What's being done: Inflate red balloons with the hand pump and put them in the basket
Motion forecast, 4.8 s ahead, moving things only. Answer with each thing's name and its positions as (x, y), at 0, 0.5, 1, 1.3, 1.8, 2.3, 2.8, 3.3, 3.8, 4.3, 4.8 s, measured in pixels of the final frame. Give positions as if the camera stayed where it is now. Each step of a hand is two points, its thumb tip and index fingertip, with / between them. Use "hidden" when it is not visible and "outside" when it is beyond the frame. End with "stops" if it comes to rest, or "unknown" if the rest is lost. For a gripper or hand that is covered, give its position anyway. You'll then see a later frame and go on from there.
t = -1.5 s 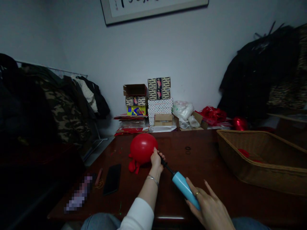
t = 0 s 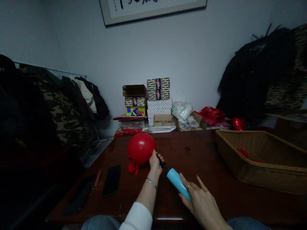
inflated red balloon: (141, 148) (144, 149) (147, 147) (146, 150) (144, 147) (149, 148) (146, 149) (141, 148) (149, 145) (144, 149) (145, 149)
light blue hand pump: (176, 181) (187, 190) (175, 175) (174, 178) (186, 191) (177, 177) (176, 178) (187, 190) (177, 176) (180, 185) (187, 192)
right hand: (184, 194)/(180, 175) (195, 205)/(191, 183) (181, 185)/(178, 168) (182, 190)/(178, 172) (195, 207)/(190, 185) (183, 187)/(180, 170) (184, 189)/(179, 172) (196, 207)/(191, 184) (183, 186)/(179, 170) (188, 199)/(184, 179) (196, 207)/(191, 184)

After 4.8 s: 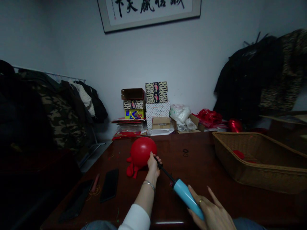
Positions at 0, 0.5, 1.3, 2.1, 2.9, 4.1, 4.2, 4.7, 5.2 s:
light blue hand pump: (184, 194) (174, 179) (184, 193) (173, 180) (183, 191) (185, 196) (185, 195) (174, 180) (181, 191)
right hand: (192, 208)/(187, 186) (180, 191)/(177, 173) (193, 209)/(188, 186) (180, 190)/(176, 173) (192, 206)/(186, 184) (195, 212)/(189, 189) (194, 211)/(188, 188) (180, 191)/(177, 173) (189, 206)/(184, 184)

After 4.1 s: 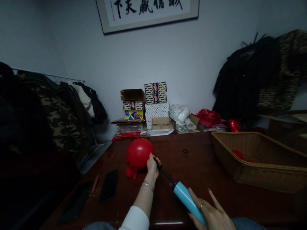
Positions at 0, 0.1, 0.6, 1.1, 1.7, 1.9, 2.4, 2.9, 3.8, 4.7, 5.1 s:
light blue hand pump: (185, 196) (185, 195) (173, 180) (180, 192) (181, 189) (175, 181) (174, 183) (184, 195) (173, 182) (176, 187) (172, 183)
right hand: (194, 213)/(188, 190) (193, 211)/(187, 189) (179, 191)/(176, 174) (188, 207)/(184, 185) (189, 202)/(183, 181) (182, 192)/(178, 175) (181, 196)/(177, 177) (193, 211)/(186, 189) (179, 194)/(176, 175) (184, 199)/(179, 180) (179, 193)/(175, 175)

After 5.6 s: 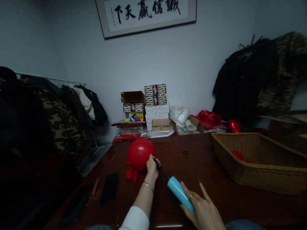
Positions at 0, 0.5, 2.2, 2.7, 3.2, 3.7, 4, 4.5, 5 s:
light blue hand pump: (178, 191) (178, 189) (174, 184) (171, 184) (180, 193) (173, 183) (172, 183) (181, 196) (175, 186)
right hand: (186, 203)/(181, 183) (186, 201)/(181, 181) (182, 196)/(176, 177) (178, 195)/(174, 176) (189, 207)/(183, 185) (181, 195)/(176, 177) (179, 194)/(175, 176) (191, 210)/(184, 188) (184, 196)/(177, 178)

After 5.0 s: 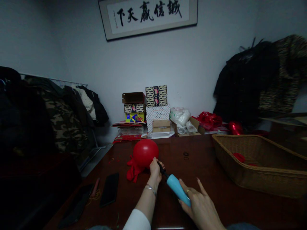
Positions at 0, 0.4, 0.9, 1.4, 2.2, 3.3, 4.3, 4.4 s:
inflated red balloon: (146, 153) (145, 155) (146, 154) (147, 153) (140, 156) (144, 155) (148, 155) (148, 156)
light blue hand pump: (177, 187) (171, 184) (181, 196) (175, 185) (183, 199) (178, 192) (174, 184) (173, 185)
right hand: (185, 198)/(178, 179) (179, 195)/(175, 176) (190, 210)/(183, 188) (183, 197)/(178, 178) (194, 216)/(186, 191) (186, 205)/(180, 184) (182, 195)/(177, 177) (181, 197)/(176, 178)

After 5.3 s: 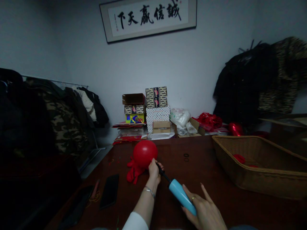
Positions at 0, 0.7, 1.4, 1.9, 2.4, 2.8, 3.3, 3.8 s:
inflated red balloon: (145, 154) (144, 154) (144, 154) (145, 156) (143, 155) (149, 149) (142, 152) (140, 151)
light blue hand pump: (179, 193) (178, 193) (181, 195) (173, 186) (185, 196) (178, 185) (177, 191) (185, 199)
right hand: (188, 206)/(182, 186) (186, 206)/(180, 185) (190, 209)/(183, 188) (180, 197)/(176, 178) (194, 212)/(188, 192) (183, 195)/(180, 178) (185, 205)/(180, 185) (194, 216)/(187, 193)

